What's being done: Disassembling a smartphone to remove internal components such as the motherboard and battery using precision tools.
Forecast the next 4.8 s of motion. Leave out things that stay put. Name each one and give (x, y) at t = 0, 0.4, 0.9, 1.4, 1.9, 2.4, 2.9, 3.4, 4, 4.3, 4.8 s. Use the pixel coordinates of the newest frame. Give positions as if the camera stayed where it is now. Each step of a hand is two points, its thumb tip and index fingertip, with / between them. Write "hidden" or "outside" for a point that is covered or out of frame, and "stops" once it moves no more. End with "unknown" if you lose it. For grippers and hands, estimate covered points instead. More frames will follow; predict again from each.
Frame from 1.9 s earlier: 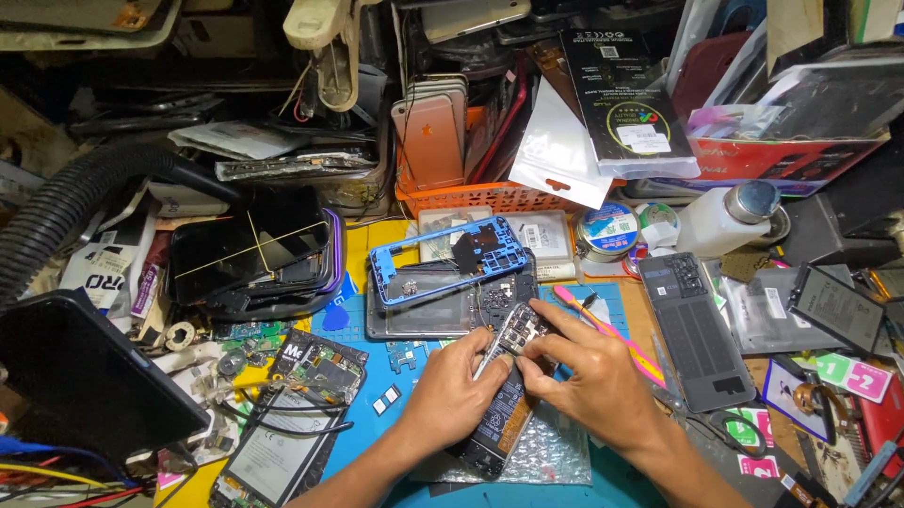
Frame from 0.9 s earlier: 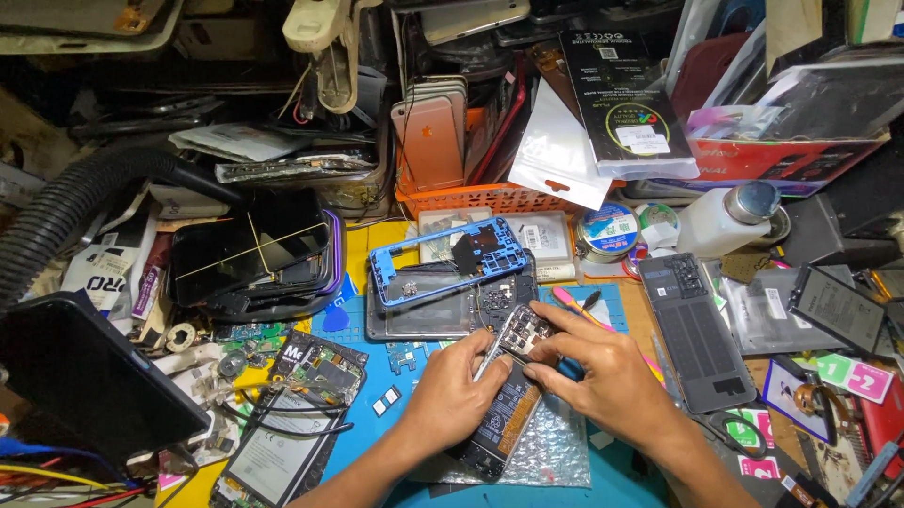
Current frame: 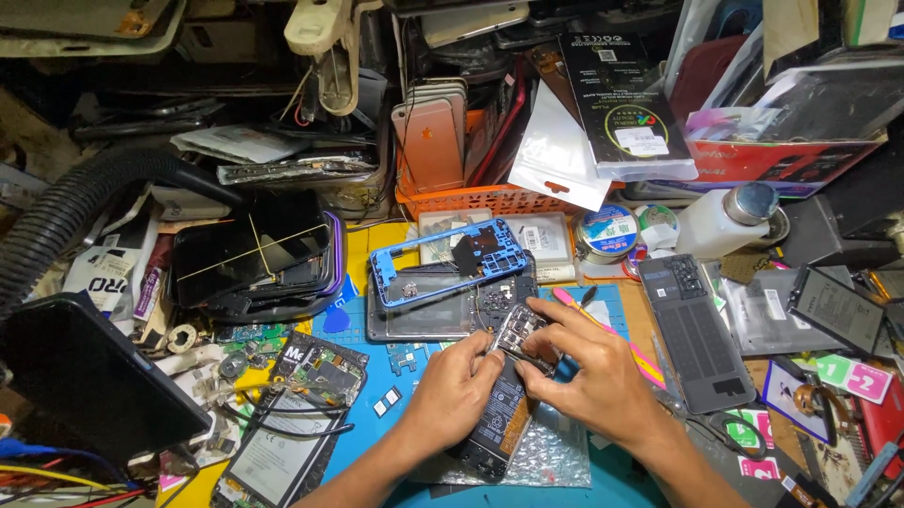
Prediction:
opened smartphone with exposed battery: (506, 397) (508, 398) (510, 396) (511, 398) (512, 400) (496, 294) (514, 333) stops
left hand: (500, 351)/(493, 376) (503, 355)/(485, 379) (503, 351)/(492, 379) (504, 355)/(488, 381) (509, 362)/(515, 350) (495, 353)/(495, 305) (503, 361)/(515, 345) (517, 367)/(517, 373) (519, 366)/(507, 387) (518, 366)/(512, 377) (520, 366)/(518, 367)
right hand: (524, 367)/(532, 356) (522, 357)/(539, 361) (536, 381)/(541, 359) (541, 373)/(543, 356) (560, 330)/(536, 300) (581, 322)/(579, 290) (550, 354)/(544, 325) (545, 356)/(543, 334) stops

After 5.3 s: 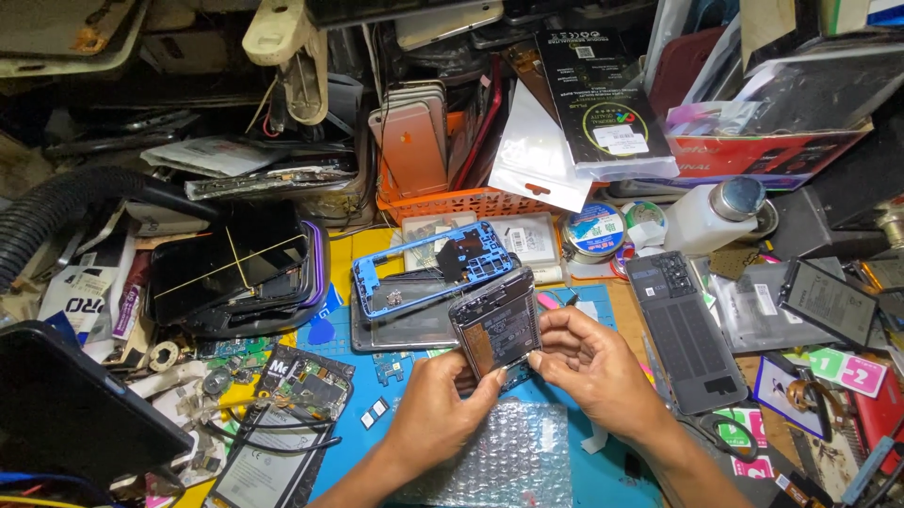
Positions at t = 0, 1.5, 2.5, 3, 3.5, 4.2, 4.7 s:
left hand: (504, 371)/(506, 372) (500, 369)/(498, 378) (502, 369)/(496, 380) (501, 369)/(494, 388) (507, 376)/(516, 375) (510, 389)/(503, 405) (498, 378)/(501, 396)
right hand: (529, 360)/(529, 332) (515, 421)/(546, 436) (507, 419)/(539, 434) (540, 353)/(540, 316) (538, 358)/(532, 321) (524, 367)/(530, 326) (519, 367)/(528, 327)

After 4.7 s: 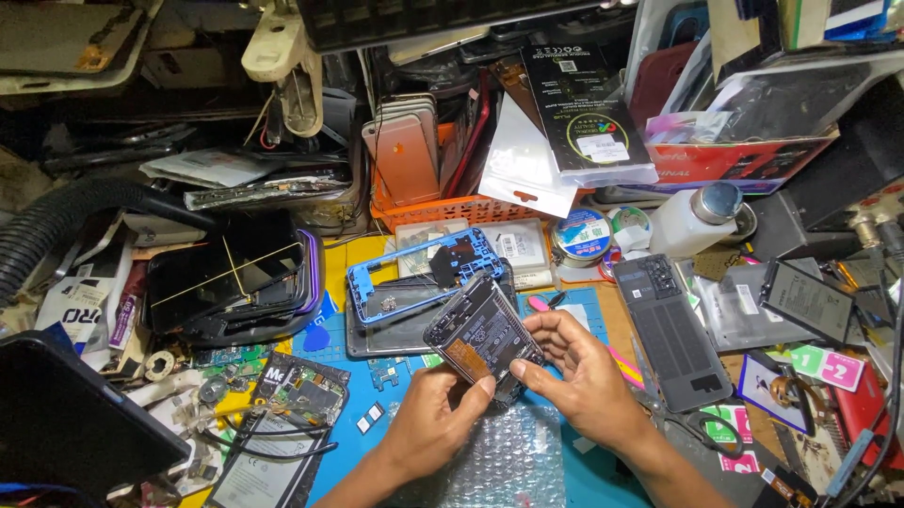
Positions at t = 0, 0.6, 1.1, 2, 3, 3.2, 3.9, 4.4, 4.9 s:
opened smartphone with exposed battery: (484, 337) (483, 337) (496, 341) (485, 375) (489, 384) (488, 376) (494, 365) (484, 358) (462, 375)
white plastic bottle with metal cap: (694, 220) (694, 220) (701, 218) (557, 357) (594, 374) stops
left hand: (492, 378)/(496, 396) (484, 367)/(491, 369) (489, 377)/(500, 357) (475, 404)/(484, 385) (482, 415)/(489, 408) (482, 408)/(482, 410) (488, 399)/(485, 390) (477, 388)/(440, 404) (453, 409)/(453, 410)
right hand: (512, 368)/(520, 329) (621, 304)/(623, 271) (681, 233)/(725, 210) (566, 381)/(541, 312) (644, 365)/(652, 297) (790, 380)/(795, 339) (537, 504)/(536, 451) outside/(577, 474) (549, 413)/(565, 302)

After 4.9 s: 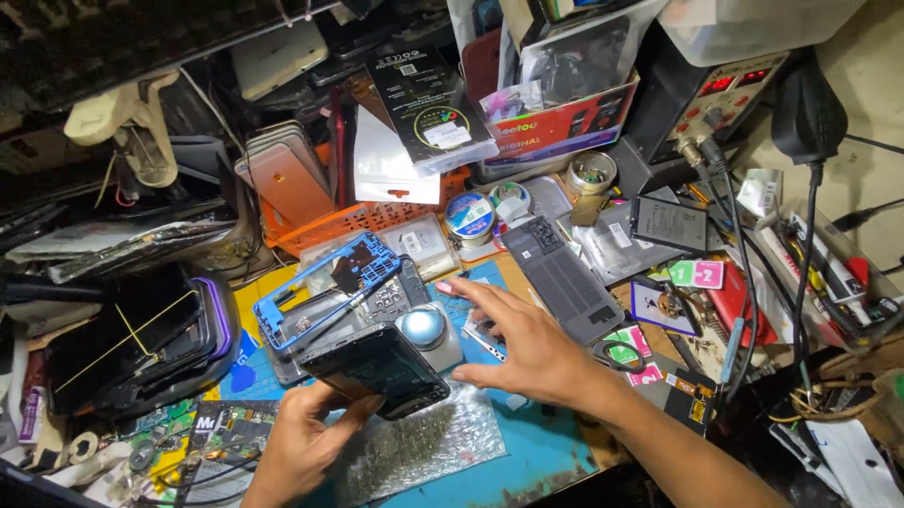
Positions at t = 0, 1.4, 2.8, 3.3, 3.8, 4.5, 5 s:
opened smartphone with exposed battery: (379, 370) (373, 375) hidden (287, 366) (304, 373) (330, 384) (252, 374)
white plastic bottle with metal cap: (428, 336) (561, 173) (557, 180) stops
right hand: (453, 379)/(446, 277) (531, 197)/(585, 178) (713, 458)/(737, 459) (722, 445)/(735, 445) (795, 481)/(781, 459) unknown

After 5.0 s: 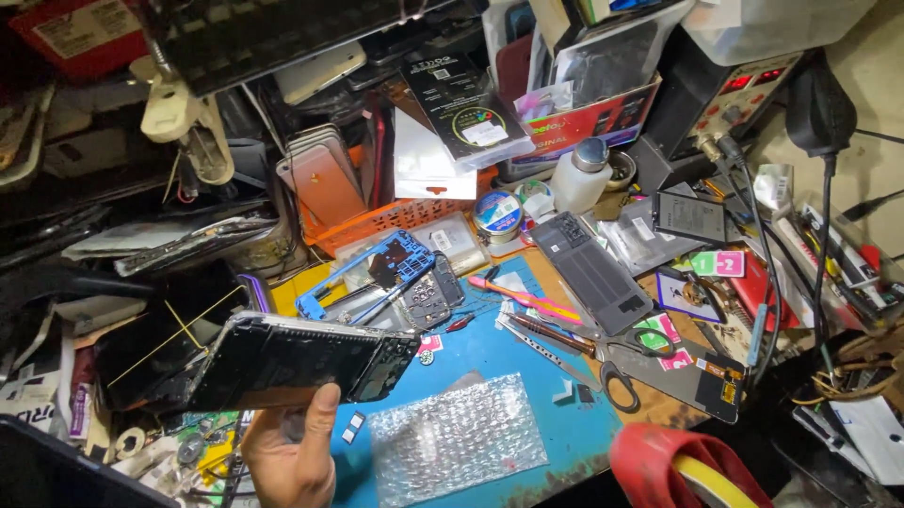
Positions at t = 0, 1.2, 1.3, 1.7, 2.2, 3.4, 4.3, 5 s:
opened smartphone with exposed battery: (307, 361) (449, 374) (456, 367) (466, 356) (460, 360) (486, 357) (509, 325) (448, 353)
red tape dispenser with yellow tape: hidden (457, 319) (459, 313) (458, 315) (424, 322) stops
bubble wrap sheet: (456, 437) (456, 437) (456, 437) (456, 437) (456, 437) (456, 437) (371, 483) (430, 485)
dark grey flat sheet: hidden hidden hidden hidden hidden (469, 425) (479, 415) (476, 455)
left hand: (333, 391)/(323, 376) (443, 402)/(452, 377) (451, 396)/(457, 368) (466, 388)/(470, 370) (458, 389)/(461, 369) (424, 398)/(370, 319) (496, 474)/(466, 395) (462, 452)/(431, 426)

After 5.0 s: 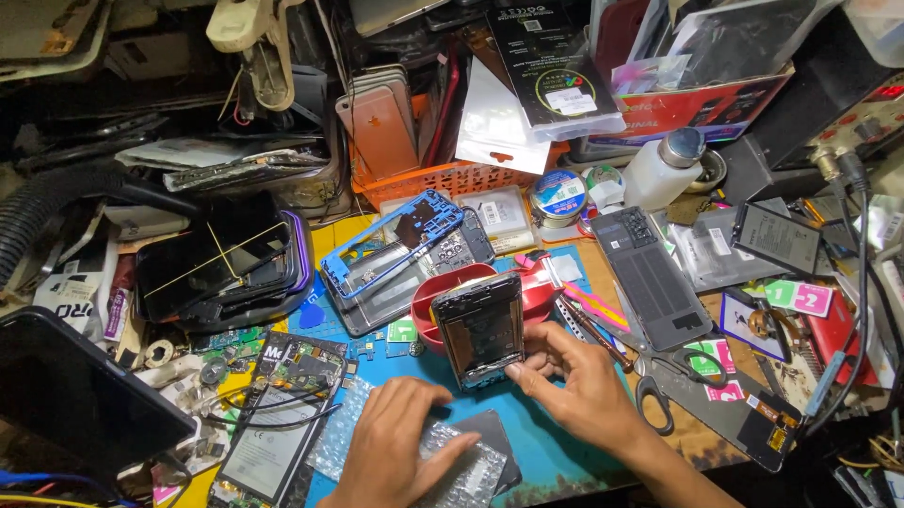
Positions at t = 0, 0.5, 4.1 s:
opened smartphone with exposed battery: (482, 332) (484, 332) (444, 326)
left hand: (478, 435)/(450, 402) (470, 399)/(448, 368) (417, 432)/(435, 401)
right hand: (513, 369)/(508, 340) (516, 378)/(517, 334) (743, 341)/(742, 309)

